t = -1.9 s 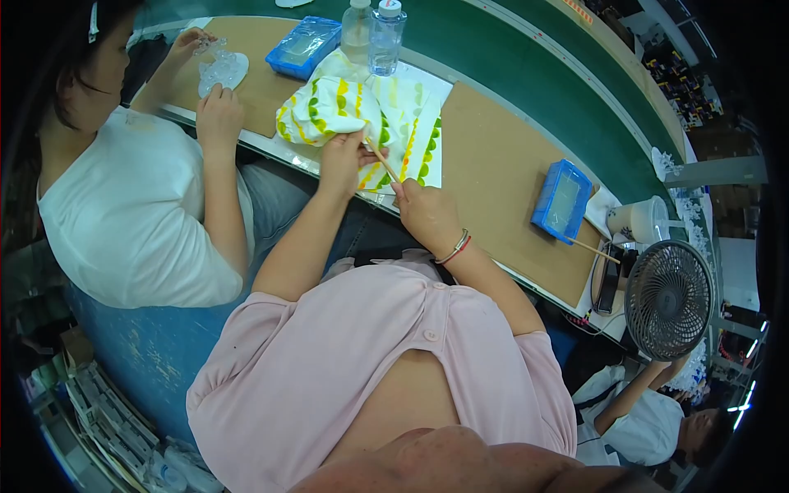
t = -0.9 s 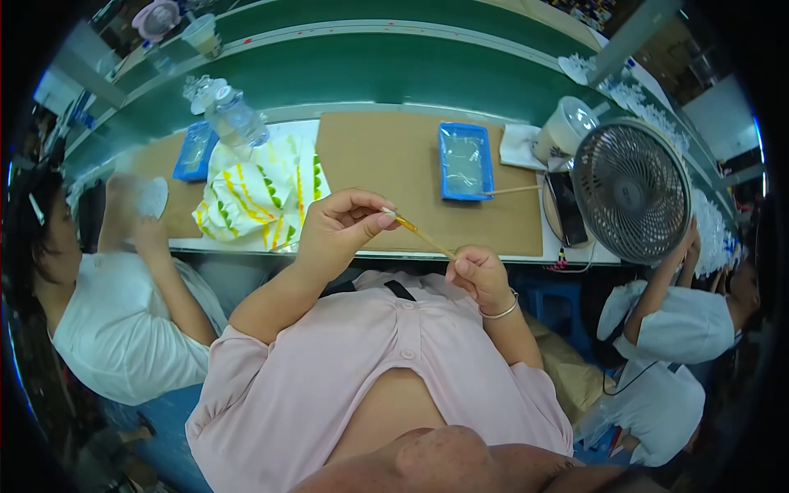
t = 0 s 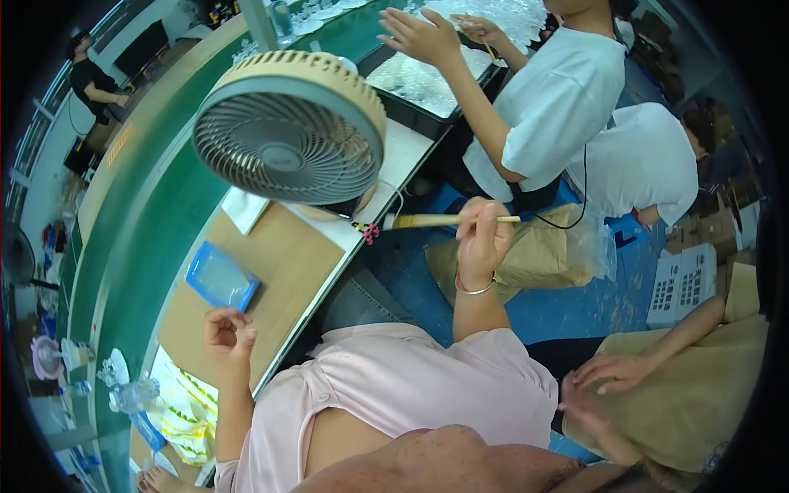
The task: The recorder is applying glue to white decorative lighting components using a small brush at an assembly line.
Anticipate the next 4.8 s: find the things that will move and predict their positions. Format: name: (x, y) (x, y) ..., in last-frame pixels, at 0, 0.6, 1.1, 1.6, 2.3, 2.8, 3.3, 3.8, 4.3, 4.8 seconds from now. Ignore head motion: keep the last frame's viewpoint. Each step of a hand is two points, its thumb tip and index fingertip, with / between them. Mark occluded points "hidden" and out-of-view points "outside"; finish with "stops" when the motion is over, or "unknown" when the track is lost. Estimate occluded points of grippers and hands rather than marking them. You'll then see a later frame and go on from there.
small wooden-handled brush: (446, 221) (507, 143) (543, 94) (487, 186) (482, 209) (500, 213) (528, 220) (575, 233) (632, 343) (568, 349)
clear cross ornament on round white base: hidden hidden (446, 7) (446, 7) (446, 7) (451, 70) (483, 109) (464, 281) (455, 255) (456, 250)
left hand: (242, 323)/(233, 318) (262, 321)/(257, 295) (312, 308)/(310, 301) (340, 316)/(345, 320) (340, 313)/(353, 292) (368, 300)/(374, 299) (387, 215)/(439, 228) (383, 211)/(477, 231) (376, 225)/(466, 218) (380, 229)/(469, 216)
right hand: (486, 211)/(462, 213) (544, 131)/(521, 122) (581, 127)/(558, 116) (543, 161)/(523, 178) (530, 178)/(504, 194) (504, 52)/(523, 46) (568, 65)/(569, 73) (542, 230)/(541, 219) (655, 431)/(666, 364) (614, 418)/(606, 370)

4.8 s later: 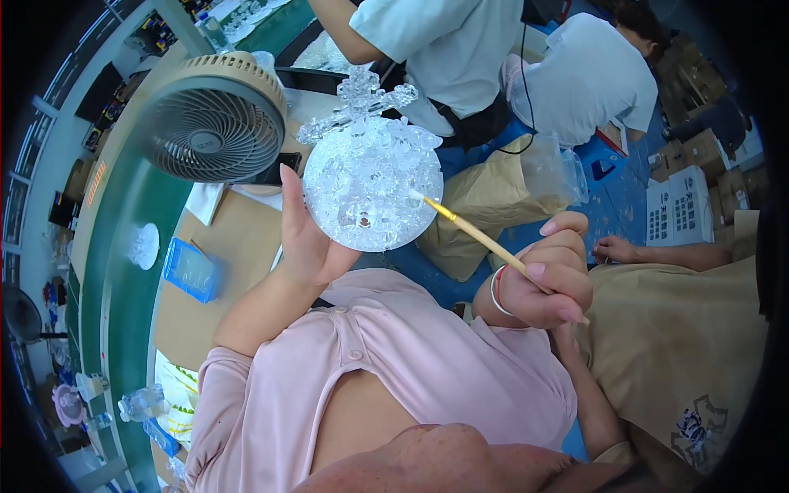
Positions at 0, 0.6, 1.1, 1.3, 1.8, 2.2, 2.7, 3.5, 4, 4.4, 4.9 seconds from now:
small wooden-handled brush: (493, 248) (497, 144) (551, 85) (534, 97) (545, 125) (518, 88) (501, 87) (722, 294) (497, 262) (655, 249) (521, 235)
clear cross ornament on round white base: (372, 180) (351, 224) (376, 176) (381, 160) (395, 171) (404, 164) (411, 198) (384, 139) (370, 151) (374, 148) (348, 164)
clear cross ornament on round white base: (143, 245) (143, 245) (143, 245) (143, 245) (119, 255) (176, 323) stops
left hand: (279, 168)/(363, 140) (317, 199)/(388, 187) (143, 185)/(157, 176) (145, 191)/(133, 187) (109, 255)/(106, 256) (158, 336)/(153, 334) (302, 148)/(400, 164) (304, 138)/(370, 112) (294, 154)/(354, 124) (287, 155)/(345, 129) (269, 172)/(320, 140)
right hand: (583, 333)/(553, 269) (443, 211)/(448, 146) (497, 132)/(506, 117) (466, 133)/(484, 116) (462, 150)/(476, 136) (428, 130)/(441, 108) (446, 164)/(444, 129) (669, 369)/(691, 301) (534, 329)/(546, 297) (641, 369)/(645, 325) (560, 324)/(569, 266)

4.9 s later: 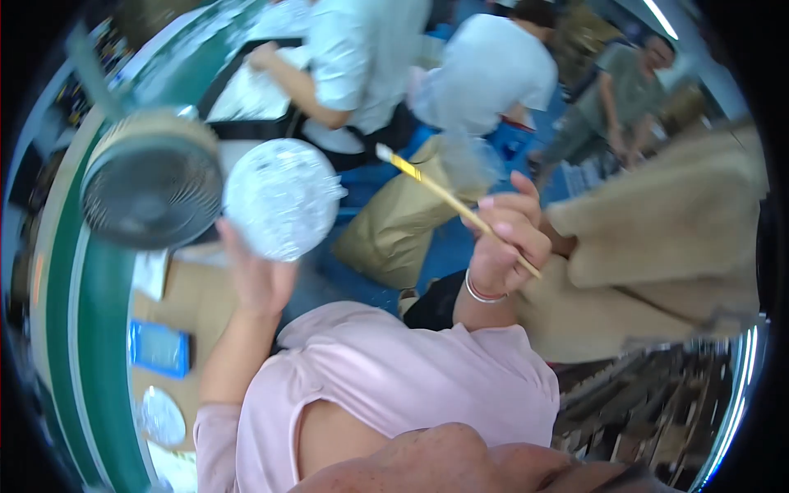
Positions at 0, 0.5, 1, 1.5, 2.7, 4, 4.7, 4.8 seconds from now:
small wooden-handled brush: (456, 206) (383, 241) (327, 417) (372, 476) outside outside outside outside
clear cross ornament on round white base: (282, 200) (247, 215) (208, 295) (210, 351) hidden (169, 443) (167, 424) (165, 426)
left hand: (216, 223)/(255, 183) (197, 237)/(224, 205) (169, 331)/(193, 279) (156, 381)/(185, 326) unknown
right hand: (514, 260)/(502, 216) (399, 290)/(397, 253) (383, 457)/(379, 430) outside outside outside outside outside

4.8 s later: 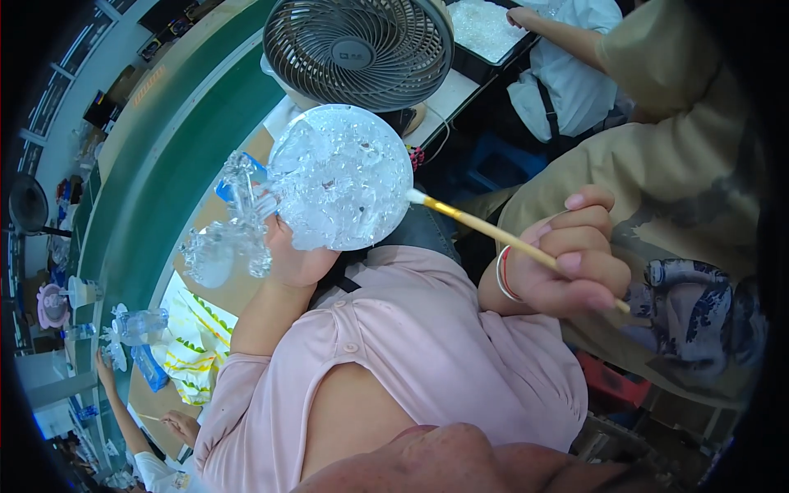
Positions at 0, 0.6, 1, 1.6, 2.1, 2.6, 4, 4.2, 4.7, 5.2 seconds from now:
small wooden-handled brush: (512, 243) (543, 240) (552, 220) (553, 220) (553, 219) (557, 220) (566, 199) (559, 218) (555, 193) (566, 202)
clear cross ornament on round white base: (330, 180) (415, 152) (423, 148) (439, 148) hidden hidden (435, 156) (439, 159) (435, 162) (430, 167)
left hand: (252, 185)/(309, 144) (318, 157)/(401, 125) (339, 146)/(407, 122) (366, 133)/(428, 121) unknown
right hand: (606, 309)/(572, 253) (575, 312)/(580, 275) (575, 254)/(570, 229) (554, 240)/(561, 229) (558, 236)/(564, 228) (562, 237)/(567, 231) (562, 183)/(565, 190) (548, 194)/(556, 199) (540, 180)/(548, 182) (577, 182)/(569, 186)

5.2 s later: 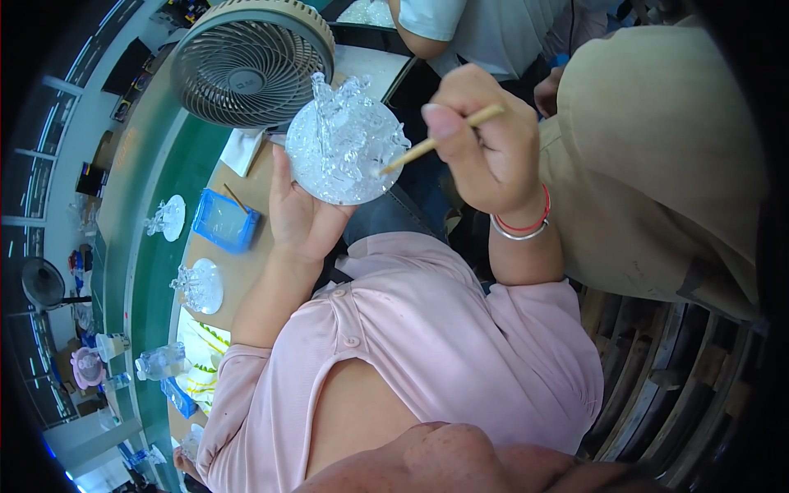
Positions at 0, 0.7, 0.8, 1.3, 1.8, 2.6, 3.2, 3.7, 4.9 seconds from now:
small wooden-handled brush: (438, 139) (432, 202) (432, 231) (396, 309) (407, 321) (347, 312) (430, 261) (376, 200) (403, 81)
clear cross ornament on round white base: (341, 152) (331, 162) (324, 173) (314, 198) (319, 206) (326, 203) (308, 209) (299, 184) (320, 145)
right hand: (437, 111)/(442, 119) (452, 197)/(457, 196) (449, 222)/(453, 219) (417, 326)/(428, 310) (442, 337)/(444, 311) (359, 340)/(379, 313) (528, 356)/(516, 296) (407, 235)/(421, 192) (425, 63)/(421, 69)

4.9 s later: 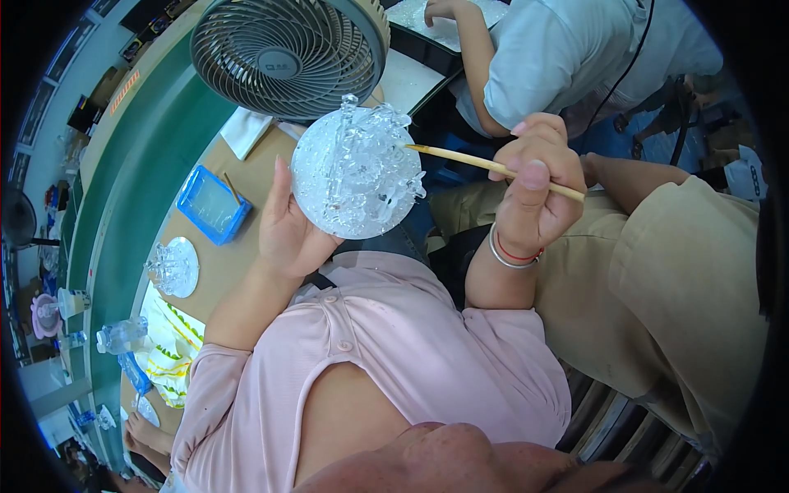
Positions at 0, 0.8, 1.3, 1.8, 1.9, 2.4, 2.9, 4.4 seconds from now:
small wooden-handled brush: (491, 166) (529, 164) (538, 165) (545, 172) (538, 168) (531, 166) (543, 173) (503, 158)
clear cross ornament on round white base: (356, 171) (354, 180) (361, 184) (356, 200) (356, 203) (360, 224) (374, 229) (395, 228)
left hand: (277, 159)/(342, 136) (273, 153)/(344, 127) (282, 153)/(350, 132) (278, 158)/(343, 146) (280, 158)/(343, 144) (313, 156)/(379, 155) (294, 167)/(367, 174) (350, 181)/(391, 202)
right hand: (525, 165)/(509, 156) (584, 171)/(559, 165) (595, 156)/(570, 163) (613, 163)/(587, 167) (611, 162)/(583, 167) (614, 154)/(581, 158) (630, 158)/(598, 159) (564, 127)/(539, 142)

